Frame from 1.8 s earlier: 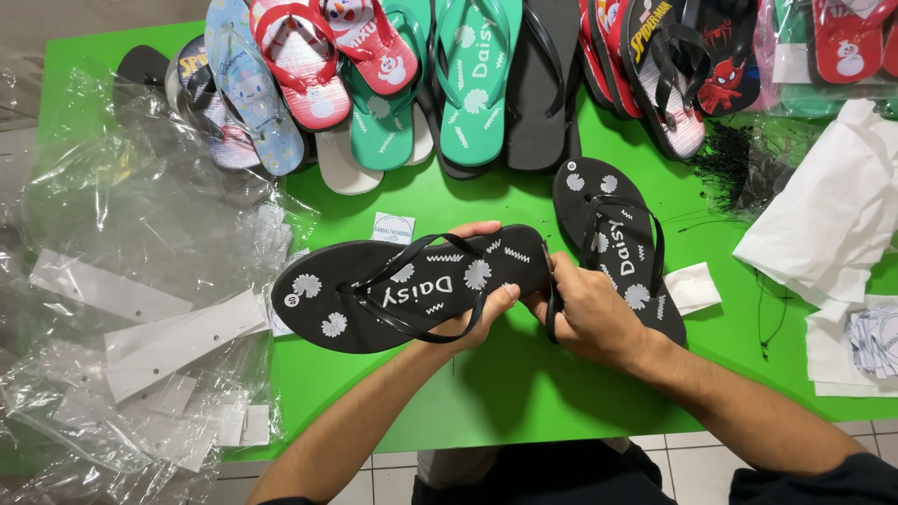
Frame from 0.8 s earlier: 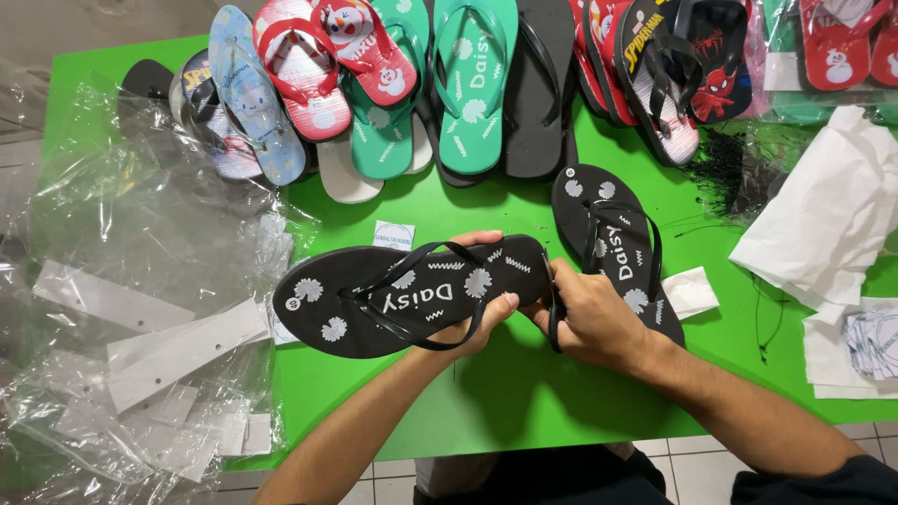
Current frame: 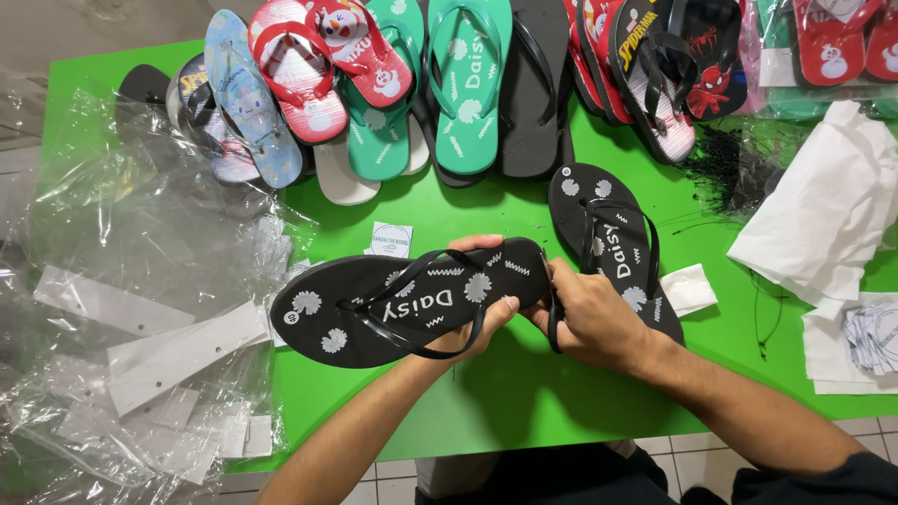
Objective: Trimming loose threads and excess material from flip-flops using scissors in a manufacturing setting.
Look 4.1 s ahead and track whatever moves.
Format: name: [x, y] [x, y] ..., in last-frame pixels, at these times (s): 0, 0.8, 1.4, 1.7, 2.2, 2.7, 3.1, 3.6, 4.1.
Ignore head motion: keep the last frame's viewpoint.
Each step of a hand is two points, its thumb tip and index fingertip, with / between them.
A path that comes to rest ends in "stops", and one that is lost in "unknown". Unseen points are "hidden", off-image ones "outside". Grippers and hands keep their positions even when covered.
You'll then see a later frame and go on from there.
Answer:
black Daisy flip-flop: [407, 300] [407, 292] [407, 297] [406, 294] [408, 293] [407, 290] [407, 288] [409, 285] [410, 280]

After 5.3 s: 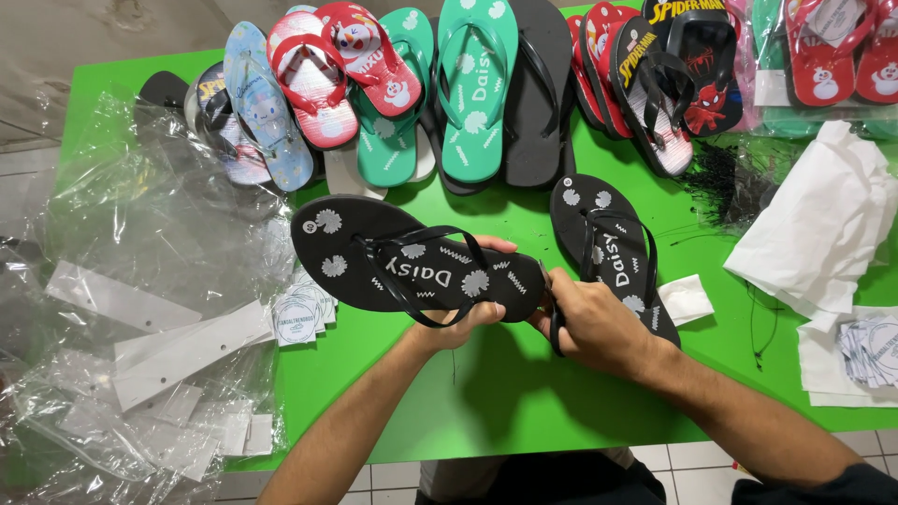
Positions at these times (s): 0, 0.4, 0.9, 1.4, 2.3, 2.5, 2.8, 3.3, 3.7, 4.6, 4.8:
black Daisy flip-flop: [415, 267] [415, 263] [401, 248] [396, 266] [417, 278] [409, 271] [410, 253] [414, 243] [419, 243] [422, 234] [426, 232]
black-handled scissors: [554, 310] [554, 310] [559, 303] [560, 304] [570, 303] [563, 303] [555, 309] [547, 320] [549, 317] [541, 318] [538, 319]
left hand: [512, 315]/[519, 258] [511, 313]/[523, 256] [486, 292]/[497, 225] [494, 290]/[481, 219] [518, 294]/[490, 229] [507, 291]/[484, 228] [493, 302]/[492, 232] [484, 309]/[497, 239] [491, 304]/[500, 251] [485, 306]/[499, 246] [483, 300]/[496, 261]
right hand: [539, 314]/[554, 302] [533, 312]/[552, 302] [527, 311]/[546, 300] [525, 319]/[541, 315] [542, 315]/[547, 315] [535, 318]/[541, 316] [523, 325]/[536, 322] [515, 333]/[534, 322] [515, 326]/[541, 316] [518, 325]/[532, 317] [513, 328]/[531, 315]

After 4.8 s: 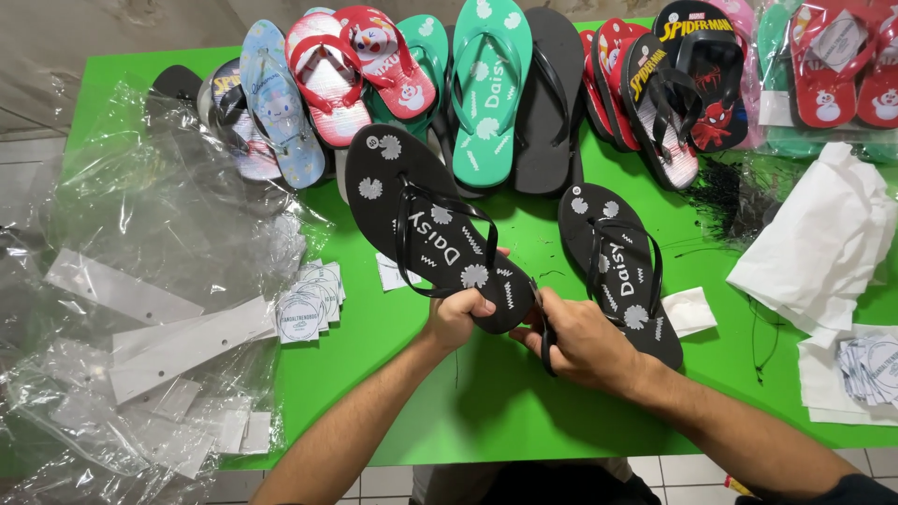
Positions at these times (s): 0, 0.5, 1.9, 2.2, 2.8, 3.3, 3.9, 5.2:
left hand: [491, 303]/[504, 266] [487, 303]/[506, 261] [481, 318]/[509, 269] [482, 313]/[500, 264] [499, 305]/[496, 292] [499, 306]/[491, 297] [499, 310]/[487, 304] [496, 311]/[486, 311]

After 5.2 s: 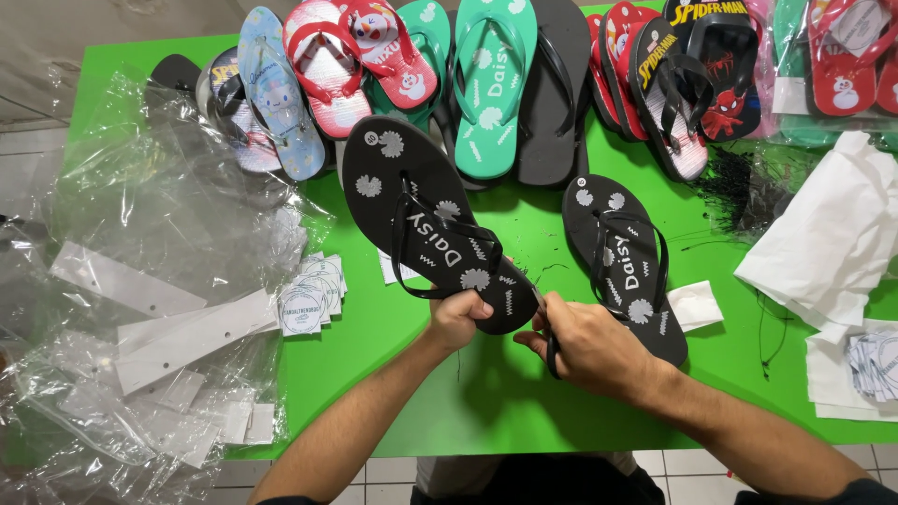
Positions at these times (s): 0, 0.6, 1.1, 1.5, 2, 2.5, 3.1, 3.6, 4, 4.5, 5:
black Daisy flip-flop: [435, 231] [444, 224] [446, 220] [439, 219] [439, 219] [437, 220] [446, 224] stops
left hand: [498, 304]/[488, 304] [487, 308]/[478, 307] [492, 303]/[489, 292] [479, 304]/[477, 300] [480, 303]/[477, 297] [480, 306]/[477, 299] stops

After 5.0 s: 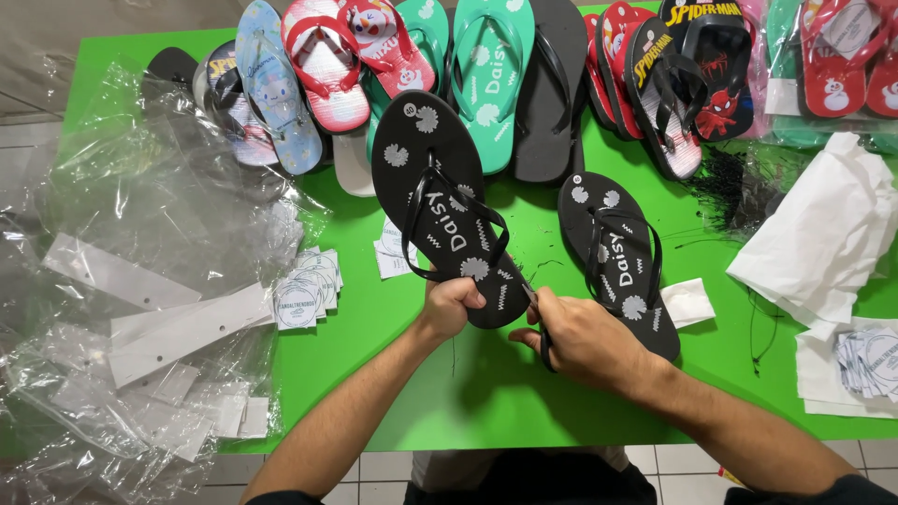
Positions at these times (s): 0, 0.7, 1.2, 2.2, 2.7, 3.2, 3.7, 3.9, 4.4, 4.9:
left hand: [483, 302]/[481, 291] [485, 304]/[486, 296] [481, 306]/[489, 292] [478, 304]/[482, 291] [479, 303]/[485, 289] [476, 305]/[478, 296] [486, 309]/[495, 293] [483, 307]/[492, 293] [478, 291]/[485, 272] [484, 291]/[491, 263]
right hand: [514, 339]/[534, 320] [513, 340]/[535, 319] [515, 337]/[536, 320] [513, 339]/[532, 319] [513, 337]/[535, 319] [515, 340]/[536, 320] [518, 339]/[540, 322] [516, 339]/[537, 320] [520, 325]/[538, 300] [518, 318]/[528, 286]

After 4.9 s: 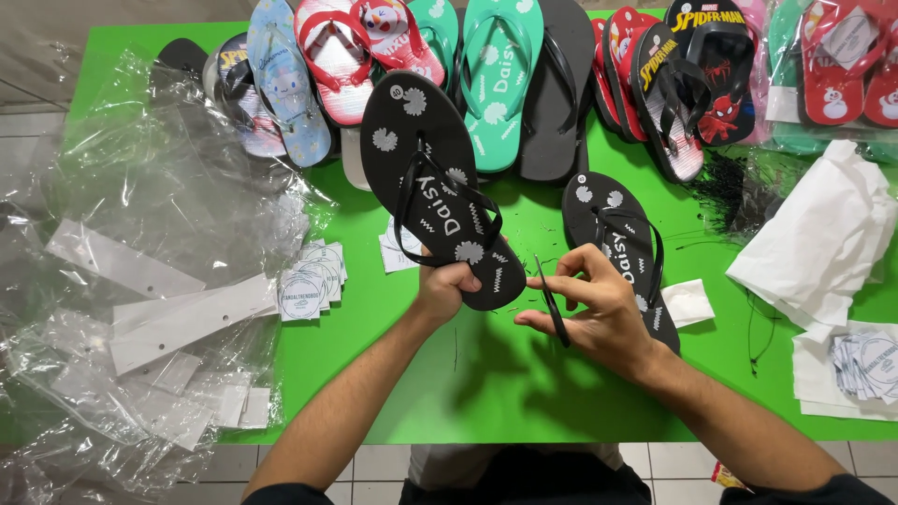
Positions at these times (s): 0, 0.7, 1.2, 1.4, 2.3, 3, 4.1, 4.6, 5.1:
black Daisy flip-flop: [439, 199] [438, 201] [441, 198] [445, 203] [460, 200] [466, 201] stops
left hand: [488, 285]/[495, 258] [489, 283]/[495, 256] [478, 286]/[483, 259] [485, 288]/[487, 257] [487, 291]/[487, 277] [488, 293]/[489, 280] [488, 291]/[485, 291] [488, 292]/[488, 290] [486, 297]/[488, 284]

